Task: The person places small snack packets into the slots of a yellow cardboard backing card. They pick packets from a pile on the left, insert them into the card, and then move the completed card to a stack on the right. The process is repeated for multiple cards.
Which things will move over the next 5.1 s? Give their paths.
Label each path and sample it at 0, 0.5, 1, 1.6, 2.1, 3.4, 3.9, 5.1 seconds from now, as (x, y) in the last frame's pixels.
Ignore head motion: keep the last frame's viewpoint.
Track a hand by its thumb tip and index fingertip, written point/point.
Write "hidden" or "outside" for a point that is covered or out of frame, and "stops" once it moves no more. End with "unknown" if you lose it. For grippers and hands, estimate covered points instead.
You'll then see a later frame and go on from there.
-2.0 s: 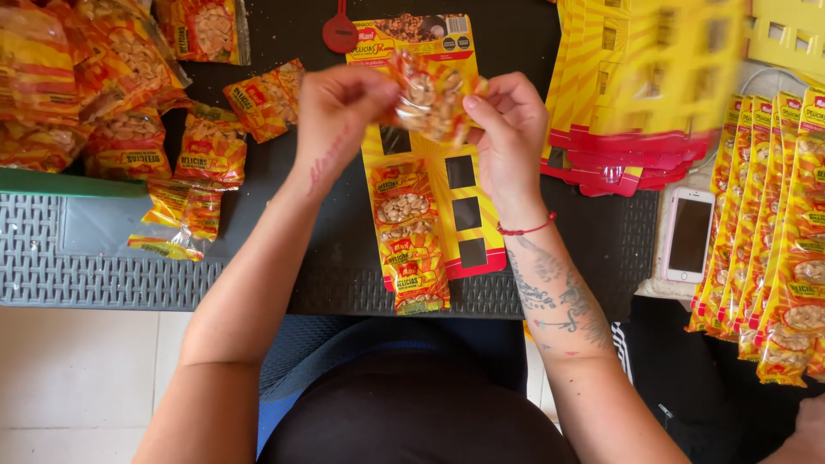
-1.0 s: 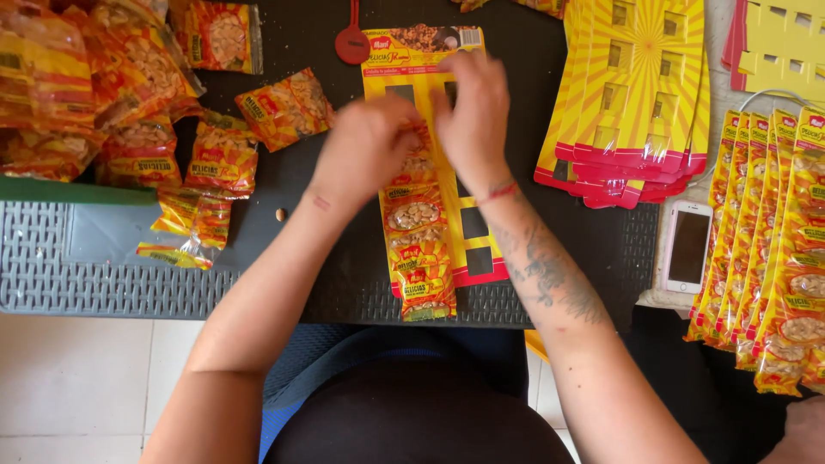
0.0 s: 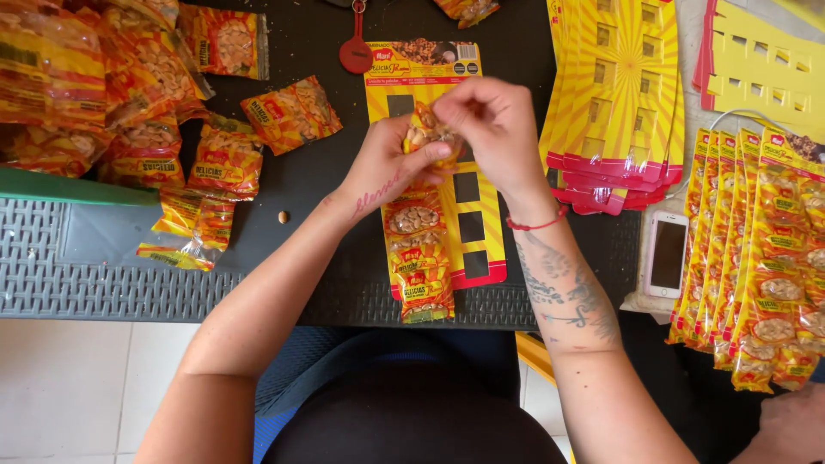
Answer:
orange peanut packet: (433, 134) (448, 110) (399, 121) (408, 115) stops
orange peanut packet: hidden hidden hidden outside (483, 149) (546, 307) (604, 246) (606, 265)
left hand: (448, 149)/(445, 142) (443, 146)/(432, 159) (352, 68)/(348, 90) (433, 129)/(404, 79) (448, 139)/(446, 141) (496, 285)/(496, 292) (265, 51)/(242, 11) (472, 282)/(469, 276)
right hand: (441, 100)/(439, 98) (473, 85)/(475, 78) (409, 90)/(410, 83) (464, 37)/(462, 27) (507, 157)/(526, 137) (554, 277)/(553, 271) (588, 243)/(625, 223) (486, 273)/(497, 233)

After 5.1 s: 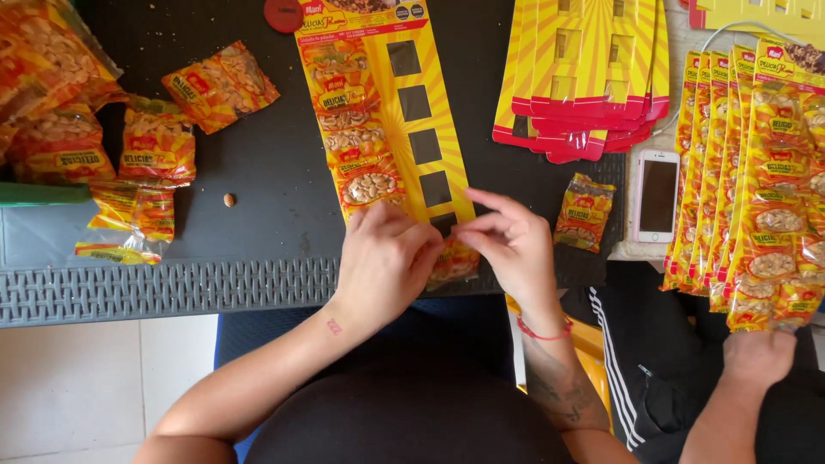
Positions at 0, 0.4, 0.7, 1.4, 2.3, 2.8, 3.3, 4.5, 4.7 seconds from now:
orange peanut packet: (451, 258) (436, 244) (444, 229) (444, 256) stops
orange peanut packet: hidden hidden hidden (449, 172) (432, 189) (439, 211) stops
orange peanut packet: hidden hidden hidden hidden hidden outside (482, 126) (438, 165) (438, 165)
left hand: (437, 247)/(434, 240) (414, 195)/(407, 169) (166, 18)/outside (388, 144)/(397, 118) (406, 116)/(398, 87) outside (469, 139)/(460, 85) outside outside
right hand: (454, 236)/(461, 192) (440, 226)/(441, 221) (423, 246)/(423, 246) (448, 179)/(457, 151) (422, 201)/(415, 194) (430, 205)/(428, 179) (461, 127)/(453, 135) (411, 91)/(414, 96) (425, 61)/(419, 60)

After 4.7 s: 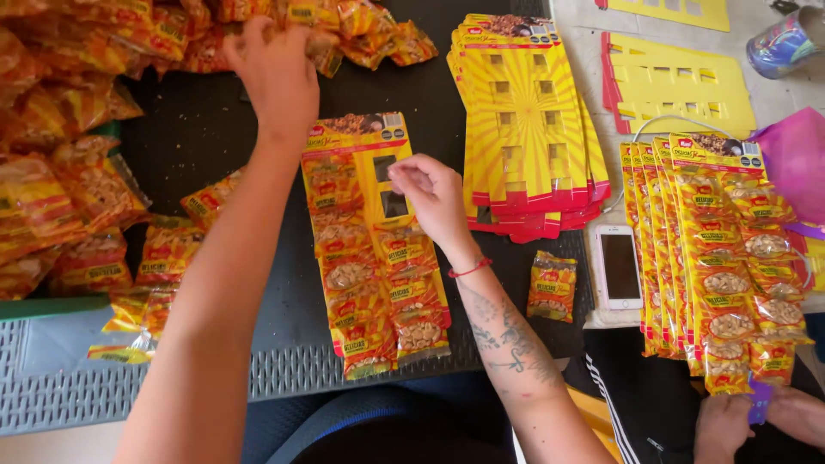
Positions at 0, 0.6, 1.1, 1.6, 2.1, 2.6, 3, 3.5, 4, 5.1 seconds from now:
orange peanut packet: (320, 52) (399, 190) (411, 187) (407, 178) (399, 230) (395, 228) (398, 219) stops
orange peanut packet: hidden hidden hidden hidden hidden hidden (384, 69) (418, 133) (415, 144) (542, 281)
left hand: (298, 57)/(308, 42) (396, 197)/(402, 172) (411, 221)/(393, 182) (393, 198)/(382, 168) (382, 204)/(390, 172) (373, 150)/(373, 137) (378, 67)/(378, 59) (398, 128)/(393, 134) (395, 131)/(392, 134) (369, 86)/(360, 62)
right hand: (393, 171)/(389, 170) (398, 171)/(401, 169) (425, 155)/(423, 157) (431, 164)/(446, 162) (407, 201)/(404, 198) (381, 209)/(386, 205) (402, 170)/(407, 152) (432, 158)/(434, 155) (428, 161)/(443, 148) (547, 279)/(563, 279)

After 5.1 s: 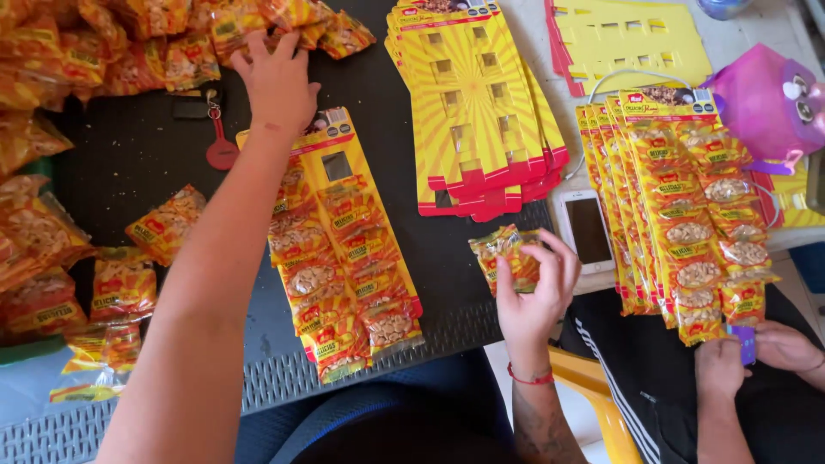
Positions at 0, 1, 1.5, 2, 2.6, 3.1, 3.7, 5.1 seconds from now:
yellow slotted backing card: (324, 226) (324, 226) (324, 226) (324, 226) (320, 241) (315, 252) (806, 179) (697, 197)
yellow slotted backing card: hidden hidden (473, 101) (473, 101) (473, 101) (473, 101) (473, 101) (485, 84)
orange peanut packet: hidden (418, 206) (355, 183) (334, 195) (308, 183) (346, 213) (346, 213) hidden
left hand: (314, 82)/(300, 58) (350, 157)/(342, 137) (368, 222)/(367, 175) (321, 173)/(318, 172) (307, 139)/(273, 122) (301, 140)/(245, 159) (297, 263)/(279, 219) (463, 226)/(467, 180)
right hand: (506, 255)/(521, 253) (449, 171)/(465, 157) (406, 164)/(430, 152) (354, 168)/(349, 148) (332, 162)/(332, 154) (387, 301)/(415, 212) (824, 258)/outside (543, 116)/(536, 114)

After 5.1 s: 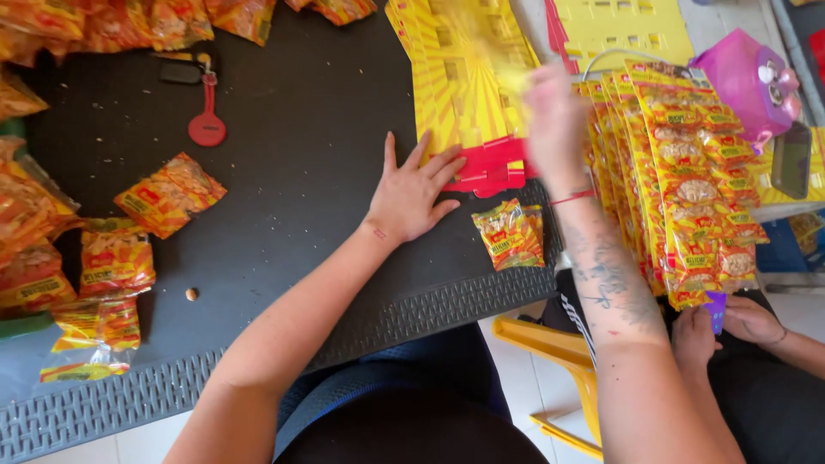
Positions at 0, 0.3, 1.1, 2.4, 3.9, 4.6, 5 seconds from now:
yellow slotted backing card: (483, 58) (694, 53) (350, 190) (338, 186) stops
orange peanut packet: hidden hidden (263, 2) (328, 344) (323, 291) (328, 309) (328, 309)
orange peanut packet: hidden hidden hidden hidden hidden (341, 215) (322, 278)
left hand: (461, 202)/(465, 156) (414, 152)/(420, 132) (270, 18)/(261, 9) (340, 320)/(337, 303) (250, 60)/(224, 26) (328, 196)/(328, 182) (333, 256)/(332, 256)
right hand: (544, 91)/(538, 89) (728, 118)/(703, 107) (335, 299)/(341, 267) (354, 311)/(353, 309) (319, 334)/(310, 285) (335, 227)/(345, 250) (391, 256)/(366, 222)

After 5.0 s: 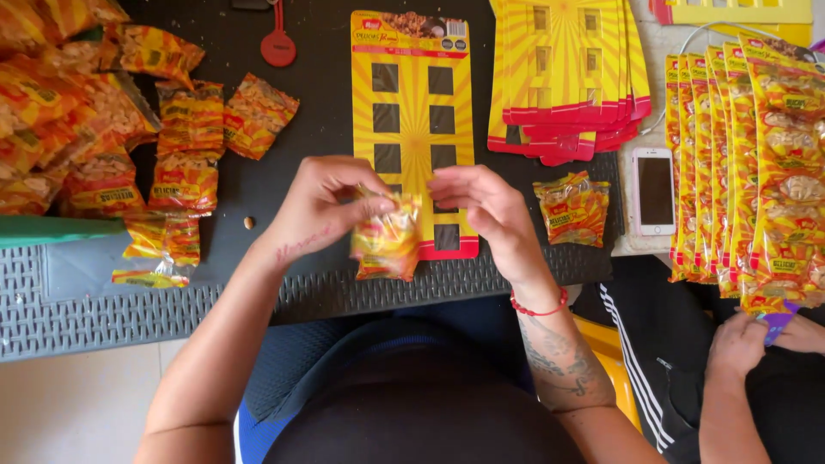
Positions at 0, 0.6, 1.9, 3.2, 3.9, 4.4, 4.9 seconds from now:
orange peanut packet: hidden hidden (407, 107) (386, 174) (387, 185) stops
orange peanut packet: hidden hidden hidden hidden (410, 93) (386, 136) (374, 145)
left hand: (397, 207)/(396, 208) (386, 199)/(381, 176) (390, 143)/(378, 116) outside (394, 135)/(384, 105) (367, 106)/(360, 85) (349, 97)/(344, 78)
right hand: (460, 215)/(432, 178) (407, 163)/(411, 146) (428, 92)/(439, 81) (371, 162)/(376, 155) (422, 94)/(432, 73) (394, 104)/(409, 90) (374, 119)/(369, 109)

